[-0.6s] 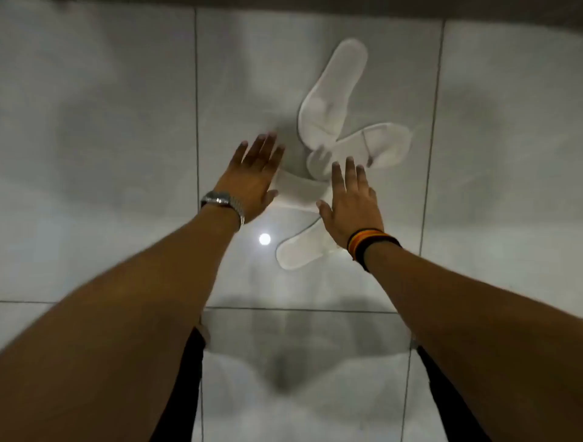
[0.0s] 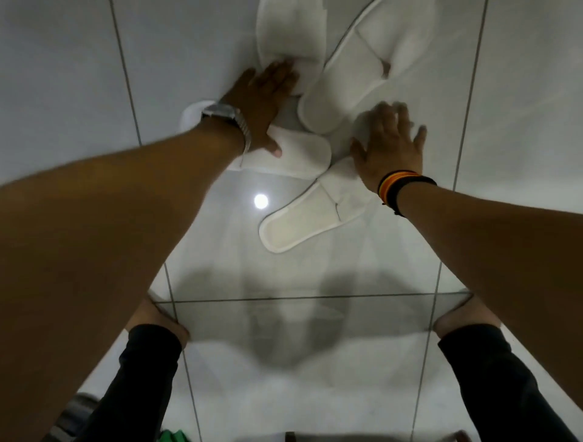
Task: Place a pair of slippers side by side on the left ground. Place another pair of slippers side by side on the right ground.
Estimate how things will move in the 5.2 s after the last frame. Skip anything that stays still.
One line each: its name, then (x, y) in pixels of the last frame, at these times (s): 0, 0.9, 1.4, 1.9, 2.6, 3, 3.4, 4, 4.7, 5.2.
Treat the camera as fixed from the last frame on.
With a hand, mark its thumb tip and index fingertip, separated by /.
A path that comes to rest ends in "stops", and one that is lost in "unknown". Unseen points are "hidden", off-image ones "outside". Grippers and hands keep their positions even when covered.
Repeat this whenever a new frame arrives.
white slipper: (291, 32) (244, 28) (154, 65) (139, 70) (150, 72) stops
white slipper: (260, 146) (238, 154) (232, 77) (197, 66) (210, 70) stops
white slipper with torn strap: (366, 56) (366, 56) (366, 56) (366, 56) (387, 30) (409, 54) (418, 72) (376, 41) (391, 47) (403, 52)
white slipper with torn strap: (323, 208) (323, 208) (323, 208) (323, 208) (322, 204) (357, 133) (353, 110) (451, 161) (438, 49) (441, 57)
left hand: (280, 153)/(290, 70) (214, 99)/(237, 60) (152, 141)/(158, 94) (162, 148)/(153, 103) (353, 249)/(333, 219) (357, 182)/(359, 149) (387, 119)/(388, 87) (352, 98)/(341, 70) (369, 113)/(365, 67) (377, 124)/(379, 85)
right hand: (357, 142)/(378, 109) (231, 190)/(254, 156) (239, 134)/(239, 91) (207, 135)/(207, 97) (354, 99)/(370, 42) (420, 120)/(394, 72) (369, 175)/(372, 135) (466, 173)/(470, 165) (415, 124)/(435, 85) (422, 134)/(448, 97)

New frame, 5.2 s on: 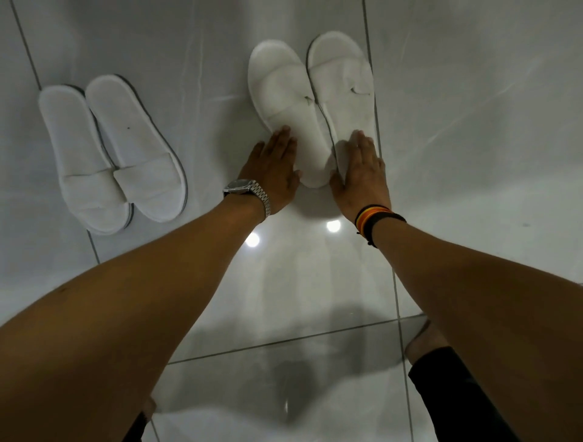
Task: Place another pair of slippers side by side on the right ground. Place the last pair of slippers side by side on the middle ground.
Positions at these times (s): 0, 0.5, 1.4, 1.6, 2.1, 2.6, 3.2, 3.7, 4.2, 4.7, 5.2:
white slipper: (82, 159) (82, 159) (82, 159) (82, 159) (82, 159) (48, 164) outside outside hidden hidden hidden
white slipper: (138, 148) (138, 148) (138, 148) (138, 148) (138, 148) (116, 148) (25, 175) (50, 190) stops
white slipper with torn strap: (291, 111) (292, 117) (352, 119) (354, 127) (346, 99) (289, 116) (289, 116) (289, 116) (363, 95) (476, 77) (496, 78)
white slipper with torn strap: (344, 103) (346, 91) (291, 114) (290, 121) (296, 101) (304, 103) (304, 103) (304, 103) (305, 100) (395, 87) (407, 85)
left hand: (294, 170)/(291, 136) (292, 133)/(336, 82) (291, 182)/(295, 139) (303, 181)/(299, 145) (271, 163)/(264, 117) (104, 224)/(83, 198) (8, 240)/outside (50, 235)/(20, 201) (350, 171)/(337, 140) (446, 160)/(435, 127) (432, 160)/(430, 121)
right hand: (337, 172)/(352, 138) (324, 173)/(343, 132) (341, 166)/(349, 124) (341, 191)/(364, 157) (308, 171)/(330, 128) (144, 219)/(143, 182) (45, 249)/(55, 211) (132, 227)/(138, 189) (364, 164)/(376, 129) (456, 150)/(472, 115) (456, 163)/(480, 124)

